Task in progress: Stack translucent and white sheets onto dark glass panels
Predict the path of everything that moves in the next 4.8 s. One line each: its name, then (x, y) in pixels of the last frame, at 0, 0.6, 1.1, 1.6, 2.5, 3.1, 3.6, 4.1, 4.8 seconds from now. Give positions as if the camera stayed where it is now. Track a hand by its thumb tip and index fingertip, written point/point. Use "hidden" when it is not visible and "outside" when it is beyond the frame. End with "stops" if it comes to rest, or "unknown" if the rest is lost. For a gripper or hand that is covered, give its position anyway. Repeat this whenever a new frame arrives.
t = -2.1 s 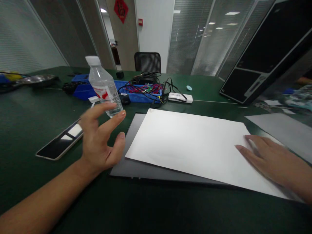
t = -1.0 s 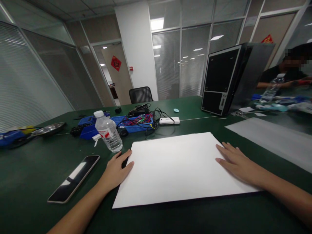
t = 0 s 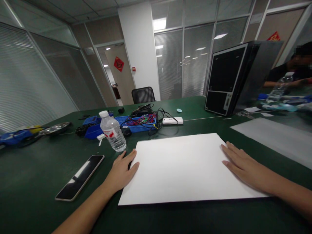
translucent sheet: (278, 138) (278, 138) (260, 142) (230, 148) (194, 174) (190, 176) (190, 176) (190, 176) hidden
translucent sheet: hidden hidden hidden (282, 138) (282, 138) (282, 138) (299, 139) (260, 151) (213, 165)
right hand: (223, 161)/(221, 146) (243, 143)/(252, 134) unknown

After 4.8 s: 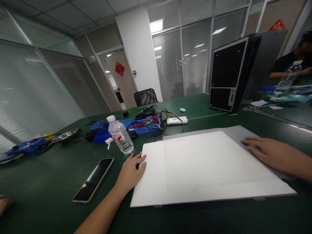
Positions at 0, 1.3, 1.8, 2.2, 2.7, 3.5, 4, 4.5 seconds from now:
white sheet: (190, 169) (190, 169) (190, 169) (190, 169) (190, 169) (196, 162) (194, 157) (195, 159)
translucent sheet: (222, 162) (195, 168) (194, 168) (194, 167) (194, 167) (196, 162) (195, 156) (196, 159)
dark glass panel: hidden hidden hidden hidden hidden (188, 195) (191, 187) (198, 188)
left hand: (145, 163)/(145, 156) (142, 162)/(143, 154) (143, 163)/(144, 155) (145, 162)/(145, 154) (146, 164)/(144, 154) (134, 168)/(143, 155) (144, 168)/(148, 153) (141, 164)/(149, 157)
right hand: (247, 146)/(242, 142) (234, 164)/(222, 153) (235, 164)/(223, 154) (239, 208)/(211, 176) (225, 197)/(209, 189) (254, 204)/(226, 200) (262, 185)/(236, 184) (249, 169)/(242, 167)

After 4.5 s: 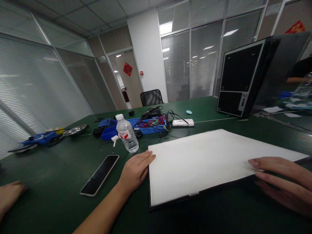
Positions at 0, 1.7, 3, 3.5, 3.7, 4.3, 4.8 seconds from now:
dark glass panel: (205, 193) hidden outside (217, 179) stops

